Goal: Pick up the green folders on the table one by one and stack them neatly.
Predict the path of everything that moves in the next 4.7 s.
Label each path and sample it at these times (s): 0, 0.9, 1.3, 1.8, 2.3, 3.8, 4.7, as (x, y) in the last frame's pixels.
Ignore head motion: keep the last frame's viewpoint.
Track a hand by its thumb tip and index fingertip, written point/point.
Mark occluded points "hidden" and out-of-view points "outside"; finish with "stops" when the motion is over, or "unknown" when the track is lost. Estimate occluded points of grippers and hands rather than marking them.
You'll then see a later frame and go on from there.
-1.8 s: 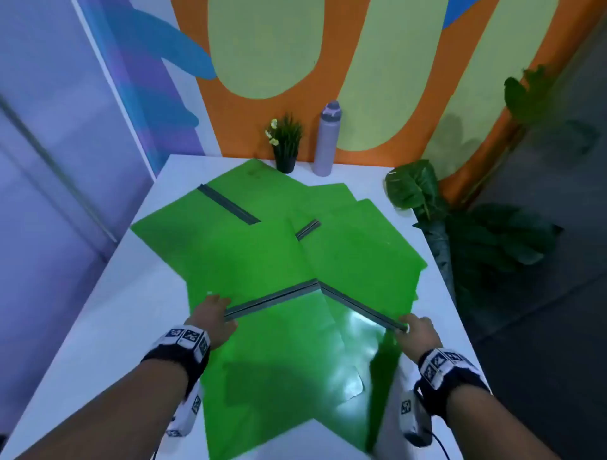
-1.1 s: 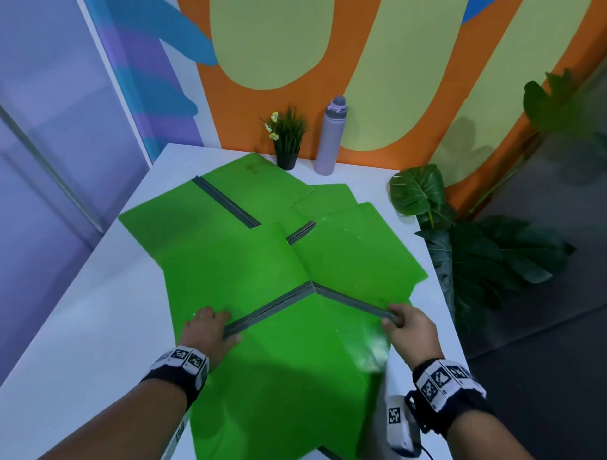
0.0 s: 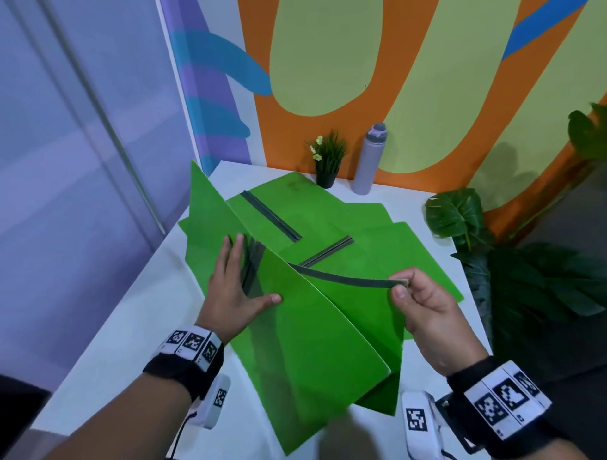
green folder with grey spine: (275, 308) (204, 290) hidden hidden hidden hidden hidden
green folder with grey spine: (349, 289) (248, 247) (235, 272) (255, 287) (225, 269) (191, 292) hidden
green folder with grey spine: (325, 253) (325, 253) (325, 253) (325, 253) (325, 253) (280, 349) (262, 256)
left hand: (283, 296)/(237, 230) (165, 225)/(167, 225) (192, 258)/(166, 210) (197, 277)/(184, 237) (177, 273)/(171, 267) (151, 276)/(147, 234) (209, 275)/(210, 261)
right hand: (396, 290)/(394, 295) (331, 273)/(317, 255) (277, 330)/(271, 293) (314, 296)/(311, 276) (322, 302)/(328, 278) (335, 328)/(346, 314) (307, 214)/(324, 181)

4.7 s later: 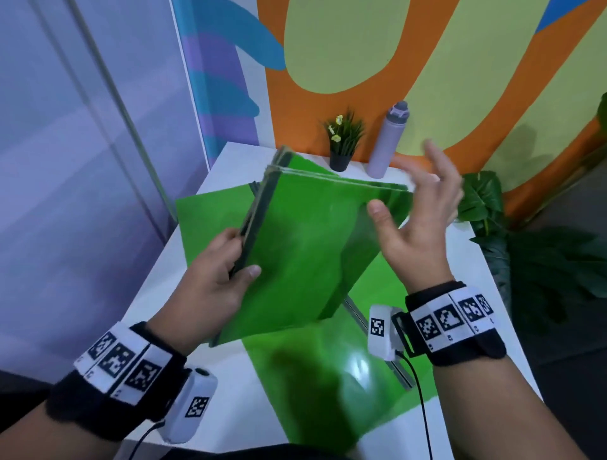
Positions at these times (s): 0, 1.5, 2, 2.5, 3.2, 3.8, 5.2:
green folder with grey spine: (308, 247) (376, 298) (366, 288) (297, 321) (267, 294) (280, 315) hidden
green folder with grey spine: (220, 216) (267, 205) (260, 225) (244, 305) hidden hidden hidden
green folder with grey spine: (351, 351) (351, 351) (351, 351) (351, 351) (363, 320) (373, 326) (327, 289)
left hand: (260, 269)/(257, 253) (268, 219)/(266, 221) (200, 248)/(201, 230) (252, 322)/(246, 320) (221, 310)/(220, 301) (233, 327)/(228, 326) (294, 303)/(257, 294)
right hand: (370, 202)/(391, 165) (409, 308)/(431, 296) (409, 301)/(424, 289) (345, 318)/(364, 308) (382, 340)/(379, 335) (421, 365)/(438, 353) (304, 362)/(296, 352)

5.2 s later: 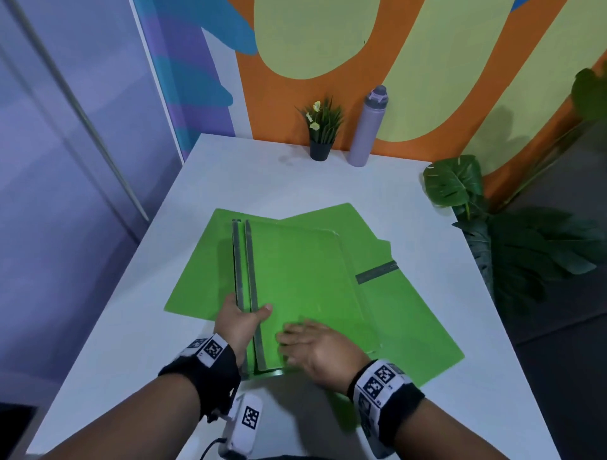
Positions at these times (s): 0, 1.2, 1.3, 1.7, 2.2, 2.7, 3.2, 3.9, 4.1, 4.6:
green folder with grey spine: (305, 289) (399, 305) (401, 297) (378, 274) (328, 293) (299, 283) (262, 292) (214, 229) (213, 224) (210, 242)
green folder with grey spine: (379, 294) (318, 266) (310, 263) (264, 251) (254, 283) hidden hidden hidden hidden hidden
green folder with grey spine: (204, 266) (204, 266) (204, 266) (204, 266) (204, 266) (376, 270) (345, 278) (361, 176) (344, 180) (311, 242)
left hand: (277, 301)/(238, 294) (287, 275)/(277, 257) (282, 278)/(272, 259) (193, 225)/(190, 225) (226, 321)/(227, 302) (251, 298)/(238, 294) (224, 316)/(207, 311) (171, 270)/(167, 254) (176, 267)/(172, 250) (194, 277)/(194, 265)
right hand: (290, 361)/(280, 352) (459, 320)/(457, 302) (460, 315)/(458, 298) (427, 293)/(426, 283) (380, 303)/(392, 291) (382, 307)/(389, 301) (393, 304)/(397, 297) (434, 221)/(442, 202) (402, 231)/(403, 213) (366, 265)/(372, 248)

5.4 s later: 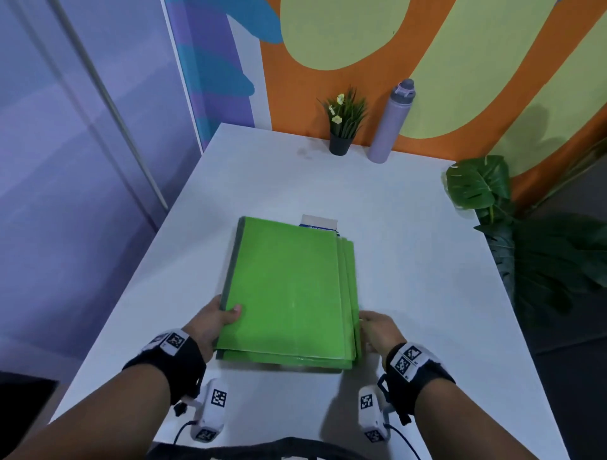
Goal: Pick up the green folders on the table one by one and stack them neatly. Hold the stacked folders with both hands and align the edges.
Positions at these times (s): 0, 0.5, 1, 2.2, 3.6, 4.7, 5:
green folder with grey spine: (287, 289) (302, 294) (330, 249) (316, 277) (315, 274) (320, 275) (320, 277)
left hand: (246, 309)/(240, 300) (258, 303)/(255, 303) (260, 284)/(264, 260) (248, 261)/(227, 243) (236, 251)/(227, 232) (251, 247)/(244, 220) (263, 269)/(249, 219)
right hand: (366, 326)/(351, 321) (356, 326)/(361, 330) (377, 273)/(382, 264) (385, 272)/(389, 245) (383, 272)/(390, 239) (384, 270)/(392, 236) (380, 275)/(389, 237)

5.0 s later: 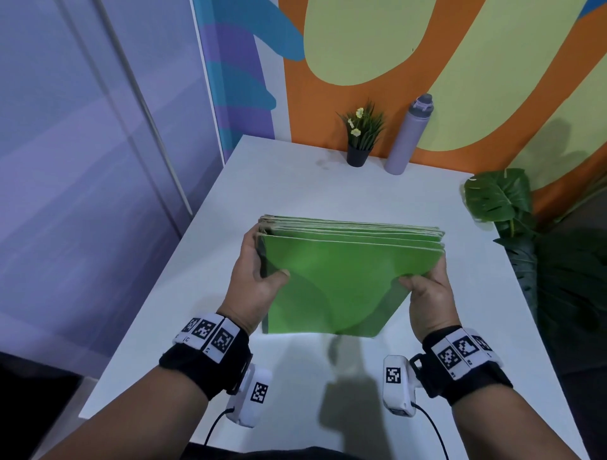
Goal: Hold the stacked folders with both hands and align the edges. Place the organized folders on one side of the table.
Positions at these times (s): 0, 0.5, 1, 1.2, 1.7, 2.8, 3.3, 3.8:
green folder with grey spine: (341, 283) (343, 279) (343, 278) (345, 279) (341, 276) (358, 195) (419, 211) (413, 216)
left hand: (287, 273)/(275, 225) (292, 264)/(272, 231) (293, 267)/(266, 220) (297, 268)/(263, 212) (286, 279)/(281, 255) (317, 245)/(315, 227) (309, 270)/(294, 252) (282, 292)/(269, 276)
right hand: (400, 283)/(410, 245) (404, 271)/(408, 250) (400, 274)/(412, 249) (396, 277)/(410, 240) (392, 276)/(398, 261) (404, 250)/(391, 248) (421, 248)/(420, 248) (421, 237)/(414, 248)

